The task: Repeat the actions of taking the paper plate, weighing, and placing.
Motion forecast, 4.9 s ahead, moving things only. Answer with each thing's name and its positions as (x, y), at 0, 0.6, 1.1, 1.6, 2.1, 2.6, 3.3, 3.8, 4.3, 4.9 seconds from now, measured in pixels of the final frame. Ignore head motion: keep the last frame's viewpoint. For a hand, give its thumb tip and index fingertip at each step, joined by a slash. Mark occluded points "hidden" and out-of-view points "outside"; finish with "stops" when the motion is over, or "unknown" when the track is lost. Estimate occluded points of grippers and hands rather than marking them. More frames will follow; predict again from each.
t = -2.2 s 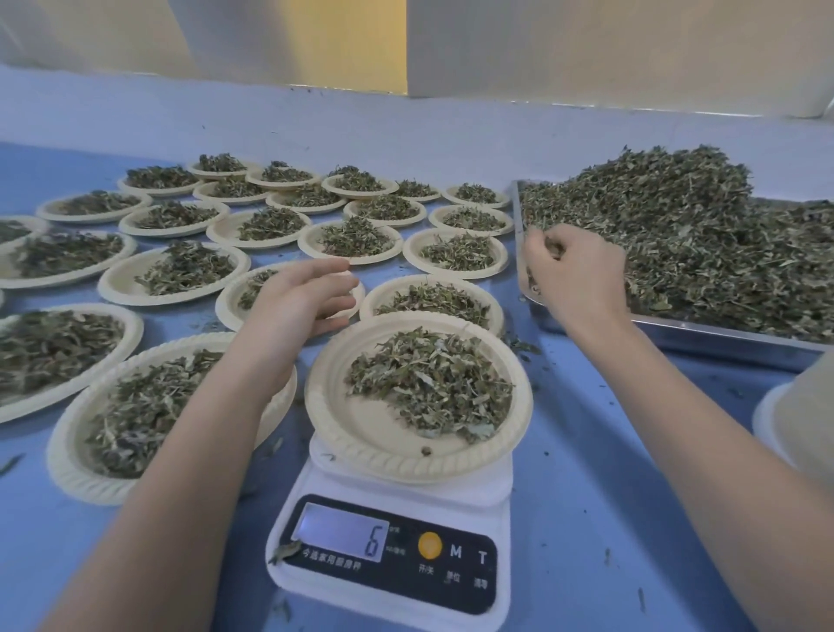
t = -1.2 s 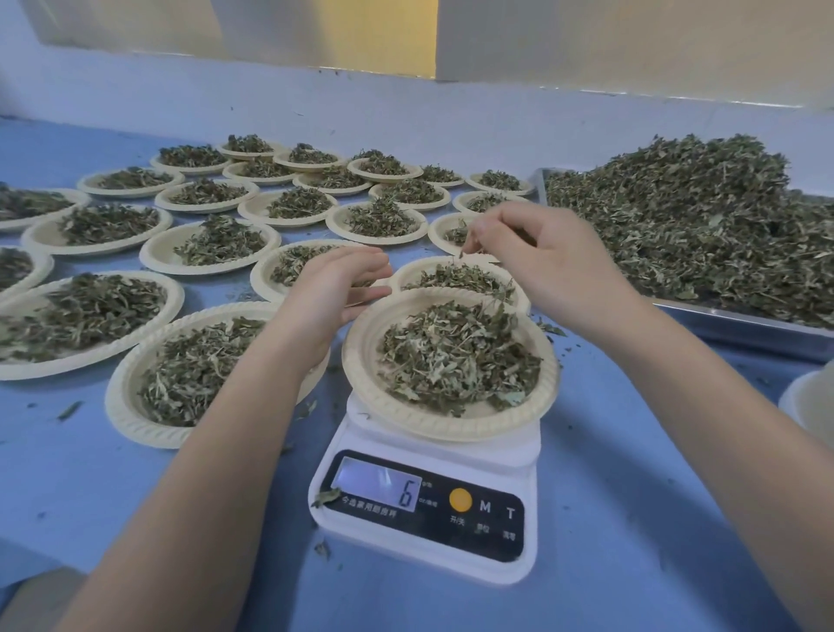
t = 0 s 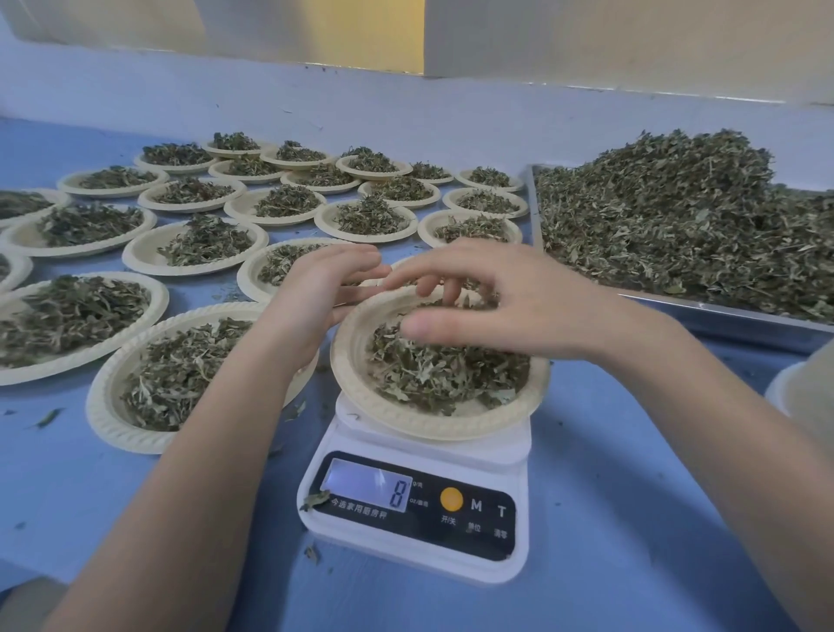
pinch of dried leaves: hidden (434, 296) (485, 223) (471, 234) (467, 241) (473, 227) hidden hidden hidden hidden
pinch of dried leaves: hidden hidden hidden hidden hidden hidden hidden (457, 310) (477, 234) (471, 247)
right hand: (395, 326)/(376, 294) (436, 294)/(420, 287) (491, 219)/(491, 219) (468, 234)/(474, 241) (466, 238)/(469, 240) (479, 225)/(475, 220) (431, 288)/(422, 278) (441, 283)/(430, 280) (474, 215)/(469, 202) (468, 229)/(462, 219)

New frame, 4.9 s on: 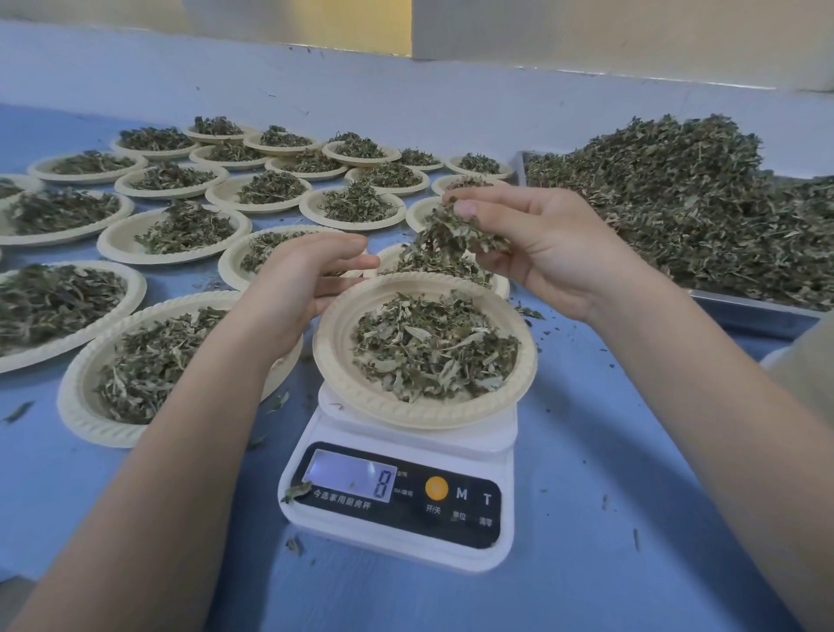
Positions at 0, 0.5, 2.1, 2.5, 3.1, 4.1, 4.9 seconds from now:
beige paper plate: (425, 351) (425, 351) (424, 156) (430, 158) (438, 161) stops
pinch of dried leaves: (456, 232) (558, 244) hidden hidden hidden hidden hidden
left hand: (360, 241)/(371, 242) (367, 244)/(374, 246) (323, 134)/(323, 141) (345, 154)/(348, 163) (381, 132)/(384, 139) outside (824, 199)/outside
right hand: (453, 213)/(447, 202) (583, 207)/(563, 258) (451, 164)/(451, 160) unknown

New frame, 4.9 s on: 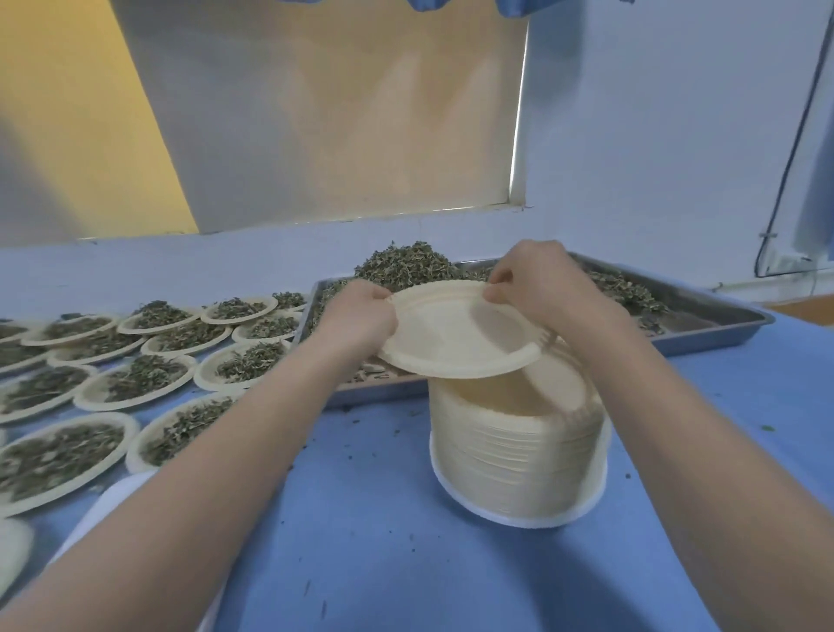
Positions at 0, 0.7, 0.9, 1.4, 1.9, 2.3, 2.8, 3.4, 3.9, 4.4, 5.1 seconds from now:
beige paper plate: (459, 328) (140, 508) (151, 513) stops
handful of dried leaves: hidden hidden hidden hidden hidden hidden hidden hidden hidden (322, 346) (133, 492)
left hand: (385, 323)/(406, 302) (88, 490)/(82, 467) (107, 492)/(86, 470) (20, 485)/(29, 455) (15, 476)/(30, 440) (123, 395)/(145, 367) (170, 382)/(195, 368) (176, 386)/(201, 376) (172, 386)/(198, 376) (163, 388)/(189, 372) (58, 427)/(86, 409)
right hand: (489, 288)/(492, 288) (219, 434)/(234, 435) (215, 438)/(244, 440) (227, 370)/(250, 377) (230, 374)/(247, 378) (315, 364)/(329, 347) (317, 338)/(312, 327) (299, 358)/(313, 357) (275, 378)/(303, 403) (324, 311)/(326, 333) (77, 455)/(95, 473)

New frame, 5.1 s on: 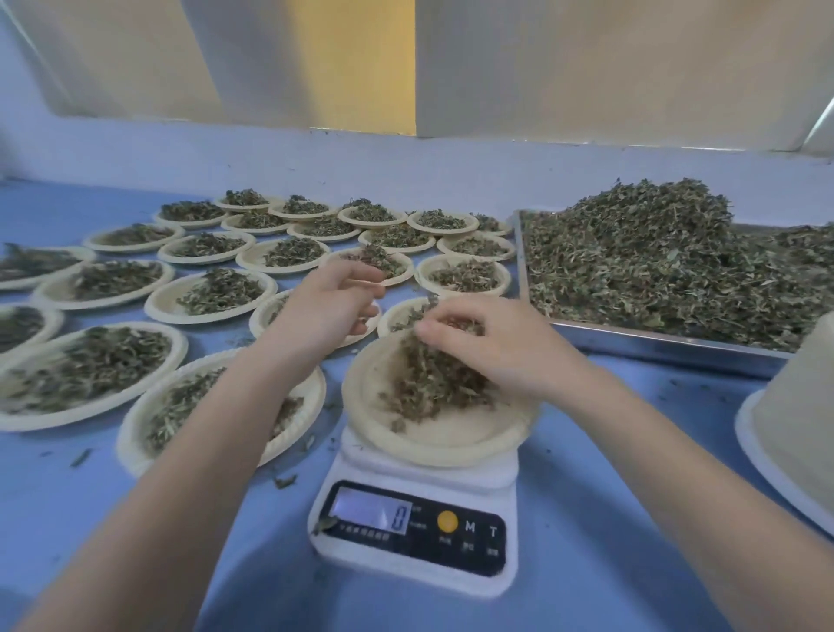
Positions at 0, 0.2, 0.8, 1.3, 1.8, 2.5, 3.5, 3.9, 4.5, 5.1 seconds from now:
left hand: (367, 286)/(385, 275) (370, 297)/(390, 285) (384, 298)/(398, 286) (400, 279)/(409, 272) (411, 268)/(425, 263) (372, 276)/(389, 271) (373, 283)/(388, 279) (376, 286)/(391, 282) (387, 289)/(399, 286) (383, 286)/(393, 288)
right hand: (411, 316)/(409, 338) (435, 292)/(389, 310) (457, 278)/(414, 271) (544, 270)/(550, 257) (538, 305)/(540, 323) (533, 269)/(558, 304) (490, 291)/(463, 274) (488, 300)/(464, 281) (519, 280)/(525, 311) (540, 310)/(543, 306)

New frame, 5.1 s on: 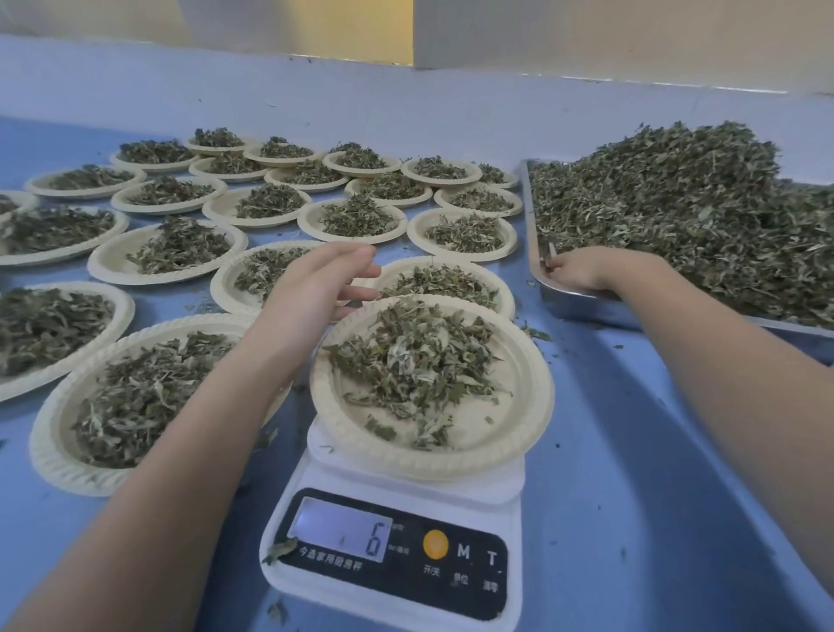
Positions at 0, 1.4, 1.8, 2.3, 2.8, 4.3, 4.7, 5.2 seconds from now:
beige paper plate: (431, 387) (431, 387) (431, 387) (431, 387) (431, 387) (428, 384) (414, 272) (408, 152)
left hand: (365, 244)/(378, 247) (351, 242)/(369, 245) (350, 240)/(365, 243) (353, 242)/(366, 244) (350, 240)/(363, 242) (381, 298)/(361, 259) (324, 238)/(342, 200) (339, 124)/(354, 133)
right hand: (548, 275)/(551, 270) (530, 256)/(550, 294) (525, 200)/(559, 257) (450, 231)/(396, 292) (465, 217)/(413, 228) (500, 304)/(483, 270) (505, 180)/(492, 185) (460, 148)/(463, 158)

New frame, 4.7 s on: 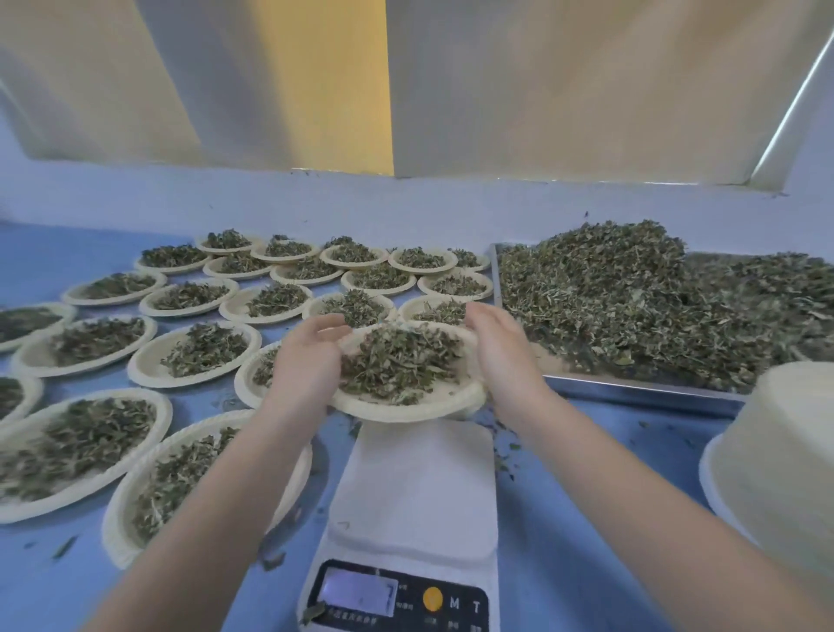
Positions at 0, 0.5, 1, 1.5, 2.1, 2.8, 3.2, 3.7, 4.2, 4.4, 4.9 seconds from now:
beige paper plate: (404, 370) (395, 266) (402, 282) stops
beige paper plate: (801, 401) (801, 401) (801, 401) (801, 401) (801, 401) outside outside (788, 346) (436, 432) (421, 457) (421, 469)
left hand: (333, 347)/(346, 316) (339, 247)/(350, 251) (363, 279)/(364, 274) (372, 279)/(371, 265) (524, 287)/(551, 271) (758, 409)/(789, 412) (759, 391)/(786, 399) (635, 319)/(659, 326) (361, 396)/(359, 394) (349, 417)/(341, 409) (331, 400)/(322, 373)
right hand: (468, 300)/(459, 300) (435, 260)/(438, 267) (443, 278)/(448, 286) (439, 267)/(448, 280) (540, 244)/(518, 257) outside outside outside (501, 374)/(500, 393) (482, 397)/(477, 402) (488, 361)/(488, 347)

